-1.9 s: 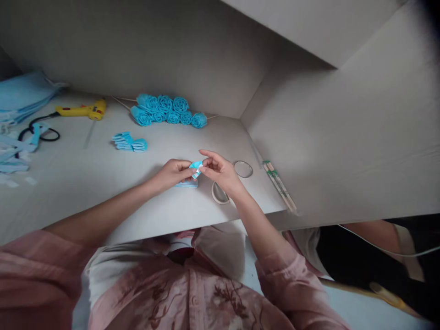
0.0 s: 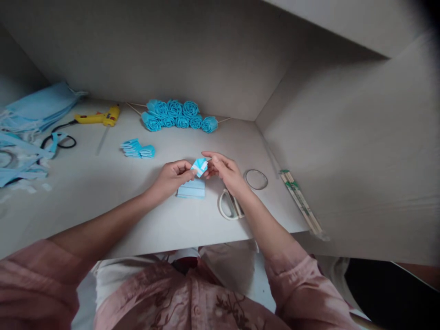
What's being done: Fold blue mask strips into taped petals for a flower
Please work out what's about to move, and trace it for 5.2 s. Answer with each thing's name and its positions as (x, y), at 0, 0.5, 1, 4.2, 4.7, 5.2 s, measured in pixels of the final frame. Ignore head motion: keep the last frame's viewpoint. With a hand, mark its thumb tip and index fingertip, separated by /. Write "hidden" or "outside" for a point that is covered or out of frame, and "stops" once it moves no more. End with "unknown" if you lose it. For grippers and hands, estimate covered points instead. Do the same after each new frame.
folded blue mask petal: (200, 166) (200, 166) (200, 166) (145, 151) hidden hidden
left hand: (199, 172)/(192, 177) (197, 169)/(193, 172) (195, 167)/(191, 170) (146, 149)/(147, 152) (131, 133)/(131, 123) unknown
right hand: (211, 157)/(202, 157) (203, 165)/(205, 173) (202, 167)/(205, 169) (211, 156)/(209, 158) stops

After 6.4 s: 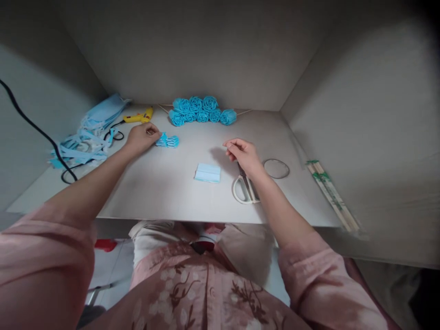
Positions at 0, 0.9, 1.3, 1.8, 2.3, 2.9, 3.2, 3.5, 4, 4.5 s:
light blue mask piece: (208, 172) (208, 172) (208, 173) (213, 155) (213, 154) (209, 172) (209, 172) (211, 174) (205, 143) (204, 148)
left hand: (161, 134)/(158, 134) (157, 127)/(158, 126) (169, 134)/(169, 119) (211, 140)/(217, 145) (214, 154)/(208, 159) (213, 154)/(216, 152) (211, 159)/(212, 155) (209, 166)/(207, 166) (201, 137)/(196, 140) (210, 145)/(212, 142)
right hand: (225, 143)/(224, 146) (214, 161)/(214, 160) (213, 172)/(217, 172) (219, 154)/(220, 158) (224, 145)/(226, 156) (275, 182)/(273, 176) (263, 175)/(260, 171) (232, 170)/(229, 166) (213, 147)/(212, 138) (211, 150)/(210, 130)

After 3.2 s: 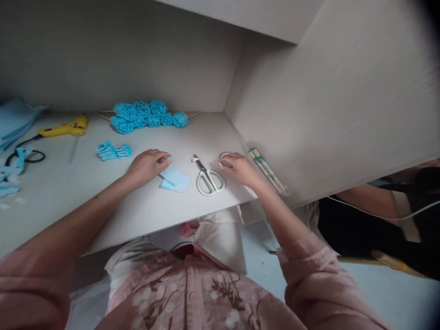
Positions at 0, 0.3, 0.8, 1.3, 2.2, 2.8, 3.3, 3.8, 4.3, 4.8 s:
light blue mask piece: (173, 176) (174, 177) (161, 148) (161, 153) (160, 149) (160, 150) (163, 151) (167, 141) (160, 147) (162, 148)
left hand: (171, 162)/(171, 159) (171, 170)/(169, 171) (155, 143)/(151, 146) (166, 149)/(169, 146) (167, 154)/(165, 141) (169, 156)/(163, 138) (166, 158)/(163, 138) (169, 153)/(175, 153) (161, 148)/(166, 152) (165, 150)/(167, 158)
right hand: (220, 167)/(217, 164) (193, 169)/(190, 166) (170, 150)/(168, 142) (169, 153)/(164, 135) (173, 155)/(173, 155) (174, 152)/(174, 151) (170, 156)/(170, 138) (172, 151)/(175, 131) (179, 159)/(165, 134) (171, 159)/(169, 162)

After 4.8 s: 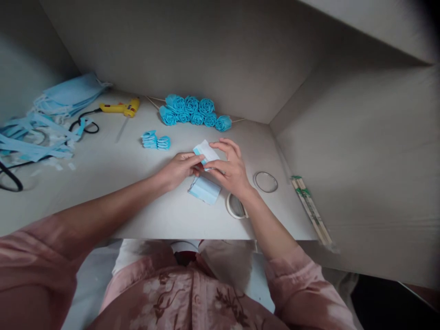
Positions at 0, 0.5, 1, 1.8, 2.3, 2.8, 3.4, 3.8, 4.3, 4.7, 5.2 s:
light blue mask piece: (206, 154) (204, 151) (206, 152) (212, 164) (207, 168) (205, 169) (205, 165) (205, 165) (213, 158) (211, 160) (212, 164)
left hand: (207, 156)/(204, 163) (206, 156)/(204, 166) (210, 161)/(205, 168) (211, 163)/(204, 174) (208, 161)/(202, 173) (209, 159)/(203, 169) (205, 157)/(204, 164) (206, 157)/(205, 163) (208, 160)/(203, 167) (209, 162)/(202, 171) (210, 164)/(203, 172)
right hand: (209, 166)/(205, 168) (209, 160)/(210, 160) (210, 159)/(213, 145) (211, 158)/(210, 153) (213, 162)/(210, 161) (214, 166)/(207, 166) (206, 161)/(208, 167) (205, 164)/(209, 170) (214, 155)/(220, 167) (212, 157)/(216, 168) (216, 152)/(218, 164)

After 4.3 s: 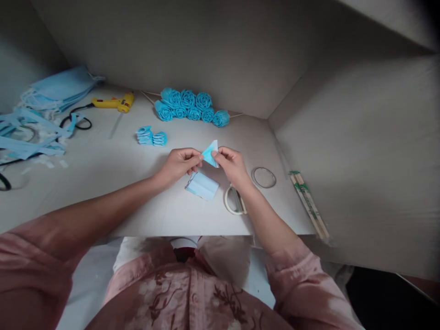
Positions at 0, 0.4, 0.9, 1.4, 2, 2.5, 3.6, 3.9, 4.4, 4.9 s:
light blue mask piece: (211, 154) (208, 156) (210, 160) (206, 158) (202, 152) (202, 153) (206, 164) (205, 163) (205, 160) (203, 158)
left hand: (206, 156)/(201, 164) (206, 158)/(200, 167) (207, 160)/(201, 169) (209, 160)/(200, 167) (205, 155)/(197, 162) (207, 157)/(197, 164) (207, 168)/(200, 172) (208, 166)/(201, 170) (208, 161)/(202, 167) (206, 158)/(198, 164)
right hand: (211, 151)/(217, 163) (209, 153)/(214, 164) (213, 148)/(215, 161) (206, 155)/(209, 161) (207, 160)/(203, 158) (205, 159)/(208, 157) (205, 159)/(205, 156) (207, 158)/(205, 158) (211, 157)/(201, 157) (213, 149)/(206, 157)

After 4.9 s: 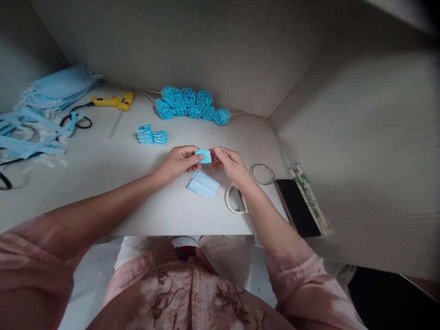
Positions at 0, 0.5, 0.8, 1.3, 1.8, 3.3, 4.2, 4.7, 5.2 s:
light blue mask piece: (203, 157) (204, 158) (204, 155) (202, 151) (201, 153) (209, 165) (207, 167) (209, 159) (209, 157)
left hand: (207, 157)/(199, 163) (208, 159)/(202, 160) (206, 157)/(200, 157) (203, 155)/(199, 155) (202, 154)/(199, 155) (210, 166)/(204, 168) (209, 168)/(203, 170) (213, 164)/(205, 167) (210, 162)/(202, 166)
right hand: (214, 148)/(207, 155) (207, 156)/(211, 159) (243, 130)/(240, 135) (229, 170)/(230, 165) (233, 168)/(230, 165) (215, 163)/(209, 163) (216, 161)/(209, 150) (214, 160)/(211, 145) (211, 161)/(210, 143)

